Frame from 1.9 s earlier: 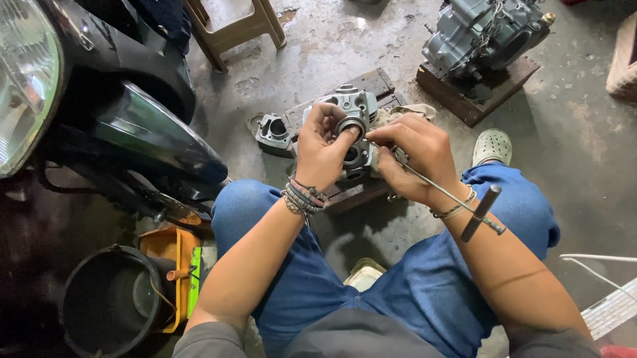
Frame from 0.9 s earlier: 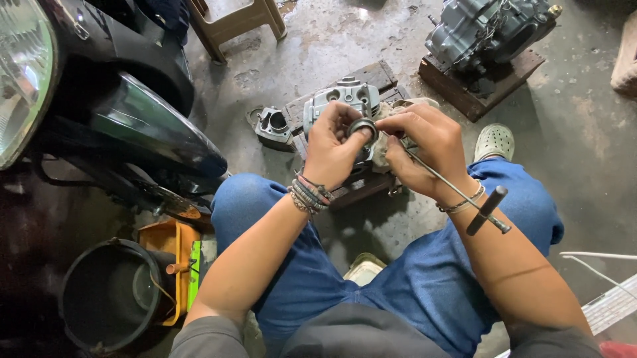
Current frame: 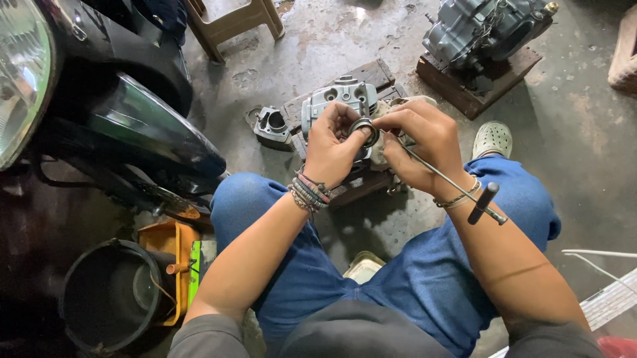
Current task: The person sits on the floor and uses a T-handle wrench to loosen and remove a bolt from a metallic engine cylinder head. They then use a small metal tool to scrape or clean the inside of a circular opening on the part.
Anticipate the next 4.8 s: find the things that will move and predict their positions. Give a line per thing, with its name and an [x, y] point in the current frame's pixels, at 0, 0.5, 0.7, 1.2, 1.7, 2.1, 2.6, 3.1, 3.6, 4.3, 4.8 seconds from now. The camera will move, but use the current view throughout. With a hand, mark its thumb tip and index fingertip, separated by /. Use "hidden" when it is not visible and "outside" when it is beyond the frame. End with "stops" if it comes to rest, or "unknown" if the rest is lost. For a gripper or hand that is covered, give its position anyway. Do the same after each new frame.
metal T-handle tool: [449, 180] [455, 178] [456, 176] [457, 174] [463, 170] [468, 165] [463, 172] [449, 181] stops
round metal cap: [363, 132] [362, 134] [363, 138] [367, 145] [366, 151] [366, 148] [357, 129] stops
left hand: [366, 128]/[357, 118] [365, 129]/[357, 119] [366, 134]/[362, 124] [370, 142]/[368, 131] [363, 149]/[369, 138] [364, 148]/[370, 135] [356, 129]/[350, 116] [357, 124]/[349, 111] [362, 128]/[353, 116] [354, 122]/[342, 111] [354, 124]/[344, 112]

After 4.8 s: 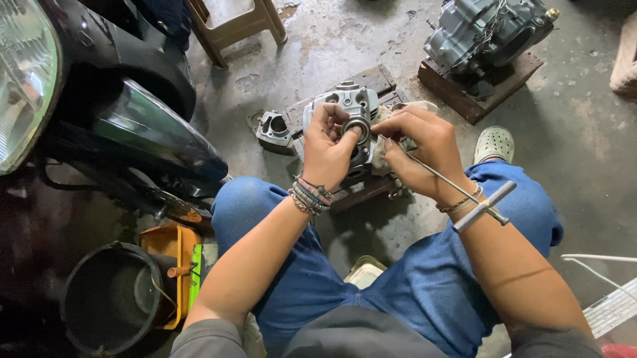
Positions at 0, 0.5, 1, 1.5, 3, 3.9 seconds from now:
metal T-handle tool: [450, 183] [450, 182] [445, 185] [458, 179] [439, 169] [424, 190]
round metal cap: [355, 131] [355, 128] [352, 124] [352, 125] [361, 129] [309, 128]
left hand: [356, 127]/[346, 114] [358, 126]/[344, 118] [352, 120]/[337, 116] [354, 120]/[337, 114] [362, 125]/[351, 114] [312, 126]/[302, 116]
right hand: [387, 139]/[376, 131] [386, 140]/[374, 132] [377, 154]/[366, 145] [388, 141]/[378, 131] [389, 129]/[392, 133] [374, 162]/[377, 159]

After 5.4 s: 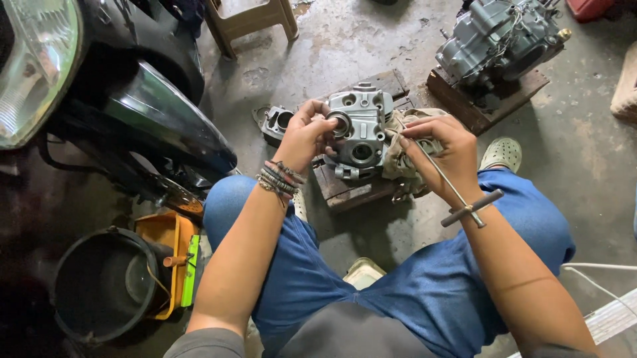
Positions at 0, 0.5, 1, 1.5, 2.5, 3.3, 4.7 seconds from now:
metal T-handle tool: [445, 179] [461, 176] [451, 174] [444, 172] [445, 167] [445, 166] [439, 172]
round metal cap: [337, 124] [349, 130] [357, 142] hidden hidden [361, 146] [367, 144]
left hand: [335, 120]/[330, 112] [343, 125]/[339, 121] [354, 159]/[364, 129] [366, 159]/[366, 141] [367, 162]/[361, 148] [368, 157]/[354, 138] [367, 155]/[364, 134]
right hand: [402, 138]/[405, 135] [410, 132]/[414, 129] [401, 133]/[404, 128] [398, 134]/[399, 130] [400, 130]/[401, 126] [398, 128]/[401, 124] [386, 148]/[392, 147]

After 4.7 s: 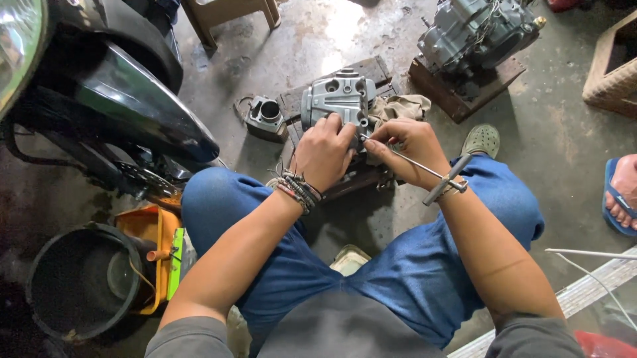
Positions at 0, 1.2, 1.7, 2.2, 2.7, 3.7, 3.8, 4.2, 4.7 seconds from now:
metal T-handle tool: [420, 167] [427, 166] [426, 163] [426, 164] [424, 165] [425, 165] [424, 165] [425, 165] [430, 144]
right hand: [368, 144]/[374, 143] [377, 139]/[379, 138] [375, 139]/[378, 138] [376, 137]/[379, 137] [375, 139]/[377, 139] [375, 140]/[377, 139] [375, 140]/[378, 139] [377, 141]/[379, 142] [376, 133]/[386, 165]

